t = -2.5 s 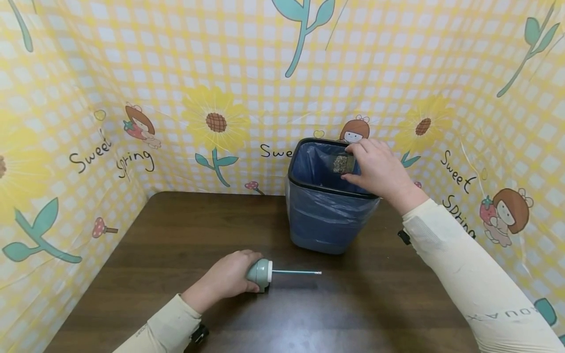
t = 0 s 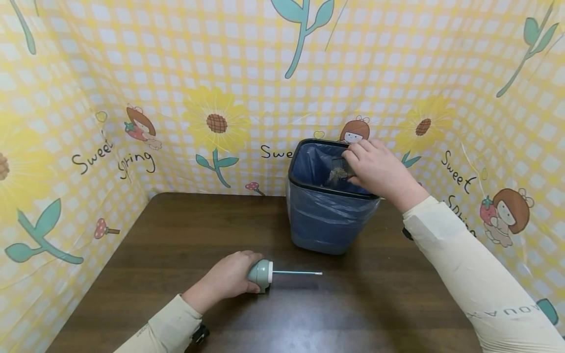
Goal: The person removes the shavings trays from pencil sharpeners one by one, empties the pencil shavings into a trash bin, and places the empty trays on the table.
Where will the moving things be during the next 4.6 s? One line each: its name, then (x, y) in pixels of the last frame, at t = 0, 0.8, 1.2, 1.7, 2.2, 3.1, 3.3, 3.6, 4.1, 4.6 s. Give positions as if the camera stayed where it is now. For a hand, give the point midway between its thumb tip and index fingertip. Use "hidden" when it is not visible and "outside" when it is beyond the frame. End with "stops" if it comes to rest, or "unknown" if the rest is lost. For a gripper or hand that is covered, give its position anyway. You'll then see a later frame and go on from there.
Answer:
right hand: (337, 170) (337, 170) (336, 169) (336, 168) (335, 167) (339, 157) (339, 156) (337, 160) stops

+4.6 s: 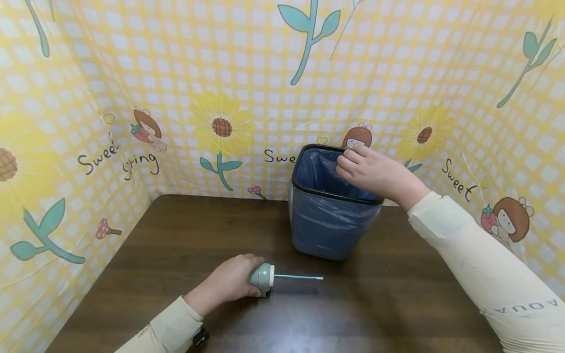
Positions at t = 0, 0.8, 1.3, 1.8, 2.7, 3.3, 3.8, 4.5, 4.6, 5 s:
clear gray plastic shavings tray: hidden hidden hidden (348, 172) (340, 170) (338, 169) stops

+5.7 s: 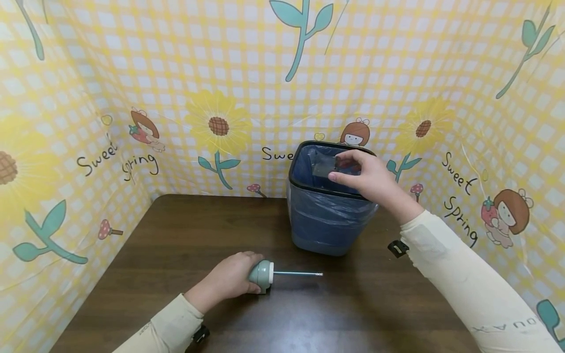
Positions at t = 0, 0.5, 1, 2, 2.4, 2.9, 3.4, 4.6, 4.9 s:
clear gray plastic shavings tray: (325, 167) (317, 173) (311, 177) (298, 192) (293, 200) (292, 210) (293, 217) (288, 234) (287, 240)
right hand: (323, 167) (316, 173) (310, 177) (299, 193) (295, 201) (294, 210) (294, 217) (288, 235) (287, 240)

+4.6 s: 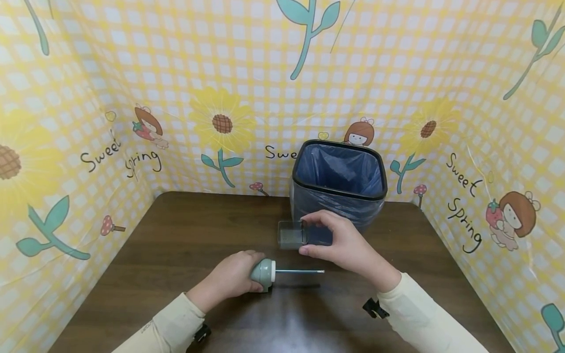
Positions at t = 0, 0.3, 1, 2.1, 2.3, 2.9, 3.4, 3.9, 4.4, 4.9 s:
clear gray plastic shavings tray: (291, 233) (291, 239) (292, 249) (293, 259) (292, 262) (291, 270) (291, 276) (291, 282) (291, 286) (292, 289)
right hand: (291, 234) (290, 239) (290, 249) (290, 258) (289, 261) (288, 267) (288, 273) (287, 278) (287, 282) (289, 285)

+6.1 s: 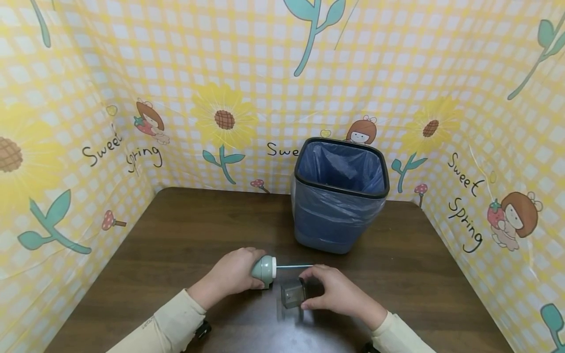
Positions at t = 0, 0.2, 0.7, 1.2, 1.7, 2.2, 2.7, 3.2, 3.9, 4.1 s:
right hand: (291, 289) (290, 291) (291, 295) (292, 297) stops

